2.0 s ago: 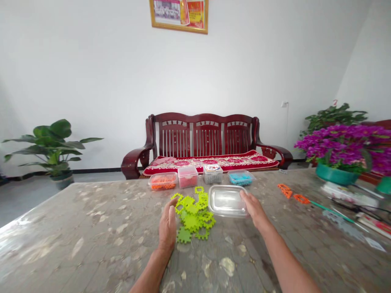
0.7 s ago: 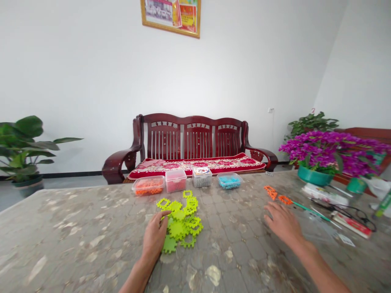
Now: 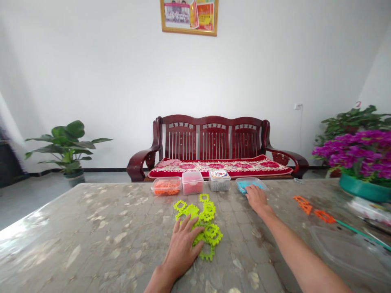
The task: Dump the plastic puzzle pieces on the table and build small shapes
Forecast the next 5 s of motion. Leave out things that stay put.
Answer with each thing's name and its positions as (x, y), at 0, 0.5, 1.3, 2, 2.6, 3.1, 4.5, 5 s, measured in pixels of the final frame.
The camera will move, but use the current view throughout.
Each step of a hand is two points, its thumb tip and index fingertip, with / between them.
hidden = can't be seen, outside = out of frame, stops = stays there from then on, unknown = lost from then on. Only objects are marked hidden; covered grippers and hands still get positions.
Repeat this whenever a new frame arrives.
green puzzle pieces: (199, 224) (190, 225) (158, 237) stops
clear plastic tub: (250, 187) (239, 205) (216, 219) (200, 227) (200, 230) (202, 230) (205, 230) (206, 231)
clear plastic lid: (251, 184) (239, 202) (216, 214) (200, 222) (199, 224) (203, 223) (275, 227) (272, 231)
blue puzzle pieces: (249, 188) (238, 206) (216, 221) (202, 226) (201, 228) (202, 227) (206, 228) (207, 229)
left hand: (199, 243)/(205, 232) (182, 228)/(186, 219) (197, 236)/(206, 222) (206, 240)/(208, 227) (206, 238)/(207, 232) (197, 228)/(195, 215) (190, 222)/(192, 216) (188, 222)/(189, 211)
right hand: (248, 194)/(246, 192) (229, 213)/(228, 214) (242, 233)/(228, 219) (214, 240)/(207, 234) (212, 236)/(209, 237) (215, 231)/(212, 229) (292, 239)/(284, 230) (227, 229)/(224, 240)

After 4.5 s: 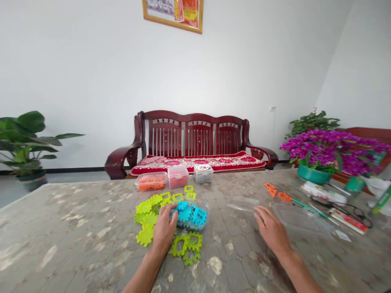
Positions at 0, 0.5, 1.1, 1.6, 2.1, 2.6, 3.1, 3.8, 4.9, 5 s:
clear plastic tub: (190, 216) (191, 217) (185, 209) (189, 197) (192, 214) (179, 205) (188, 211) (188, 212) (190, 215) (191, 215)
clear plastic lid: (246, 207) (244, 208) (244, 208) (244, 208) (244, 208) (244, 208) (243, 207) (216, 182) (191, 213) (192, 213)
blue puzzle pieces: (191, 216) (189, 217) (183, 217) (189, 226) stops
left hand: (176, 211)/(178, 206) (174, 212)/(175, 203) (172, 209)/(165, 198) (172, 212)/(165, 196) (174, 217)/(171, 199) (162, 210)/(158, 197) (166, 210)/(169, 201) (168, 210)/(170, 203) (170, 210)/(173, 203) (171, 210)/(173, 204)
right hand: (259, 215)/(254, 209) (209, 214)/(207, 223) (204, 208)/(201, 194) (212, 203)/(209, 190) (211, 206)/(209, 194) (221, 202)/(217, 194) (235, 208)/(232, 209) (225, 195)/(223, 193) (208, 204)/(211, 198) (209, 204)/(213, 200)

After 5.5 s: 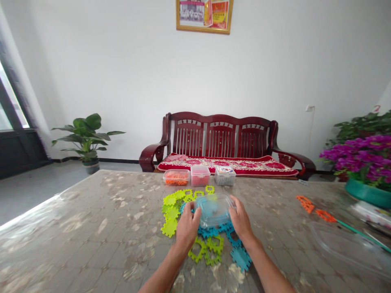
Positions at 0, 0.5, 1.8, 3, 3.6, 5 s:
clear plastic tub: (214, 212) (214, 215) (216, 217) (218, 214) (215, 218) (220, 223)
clear plastic lid: (214, 209) (214, 211) (217, 214) (219, 209) (215, 214) (221, 219)
left hand: (198, 208)/(198, 207) (197, 206)/(198, 207) (203, 210)/(202, 200) (205, 210)/(202, 202) (202, 211)/(203, 204) (205, 208)/(208, 204)
right hand: (232, 208)/(230, 197) (232, 208)/(231, 201) (232, 205)/(234, 200) (215, 219)/(208, 205) (229, 204)/(227, 194) (234, 203)/(228, 200)

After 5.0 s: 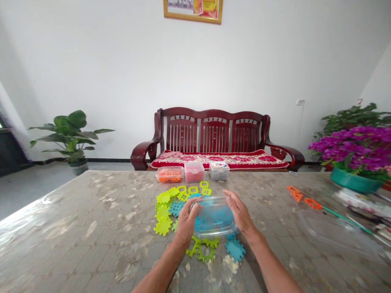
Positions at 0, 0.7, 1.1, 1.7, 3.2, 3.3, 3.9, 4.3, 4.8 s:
clear plastic tub: (214, 217) (208, 217) (214, 214) (224, 212) (342, 226) (340, 227) (342, 227) (348, 229) (342, 226)
clear plastic lid: (214, 214) (209, 213) (215, 211) (225, 209) (343, 219) (341, 220) (342, 221) (350, 224) (344, 221)
left hand: (199, 204)/(202, 200) (193, 202)/(197, 200) (197, 204)/(198, 198) (197, 202)/(201, 199) (200, 209)/(201, 208) (202, 212)/(205, 210) (213, 233)/(215, 224) (213, 233)/(215, 227) (202, 228)/(208, 217)
right hand: (228, 197)/(222, 194) (209, 237)/(205, 196) (213, 228)/(202, 201) (227, 223)/(214, 214) (340, 236)/(322, 215) (338, 234)/(322, 214) (328, 229)/(315, 209) (315, 228)/(303, 208) (260, 232)/(254, 212)

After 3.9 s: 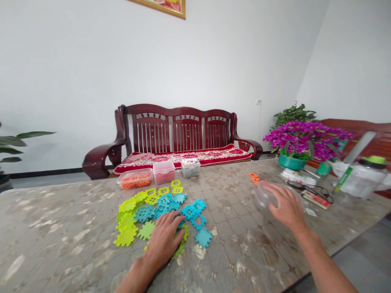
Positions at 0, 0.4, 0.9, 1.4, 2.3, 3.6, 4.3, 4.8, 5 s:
green puzzle pieces: (132, 216) (132, 216) (132, 218) (125, 228) (125, 225) (115, 234) (112, 236) stops
blue puzzle pieces: (174, 212) (174, 212) (174, 212) (155, 215) (155, 214) (143, 222) (126, 219) stops
left hand: (183, 229)/(185, 220) (183, 229)/(186, 222) (172, 227)/(178, 215) (151, 222)/(152, 212) (179, 193)/(179, 186) (176, 235)/(177, 213) (174, 231)/(178, 214) (173, 229)/(177, 220) (175, 229)/(177, 221)
right hand: (272, 201)/(264, 188) (265, 202)/(256, 189) (225, 217)/(220, 201) (180, 228)/(179, 209) (198, 197)/(193, 197) (197, 195)/(193, 199) (199, 177)/(202, 169) (181, 168)/(190, 157) (183, 167)/(188, 161)

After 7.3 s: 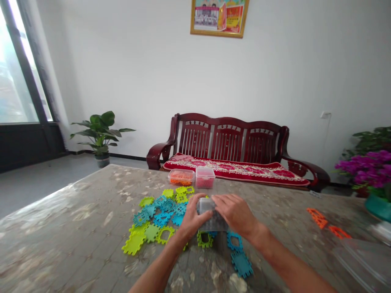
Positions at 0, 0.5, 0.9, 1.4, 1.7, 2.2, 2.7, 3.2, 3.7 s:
hinged box of gray pieces: (212, 215) (212, 215) (213, 216) (215, 218) (216, 219) (223, 224) (222, 208) (213, 200) (214, 201)
left hand: (210, 213)/(207, 197) (213, 214)/(210, 198) (213, 213)/(211, 198) (216, 217)/(211, 199) (215, 222)/(208, 196) (220, 237)/(204, 196) (213, 209)/(208, 193) (210, 212)/(201, 182) (206, 219)/(204, 182)
right hand: (218, 208)/(212, 199) (220, 213)/(212, 201) (220, 215)/(212, 198) (224, 207)/(216, 203) (224, 216)/(217, 202) (230, 188)/(228, 186) (236, 187)/(228, 188) (229, 194)/(223, 192) (229, 203)/(228, 203)

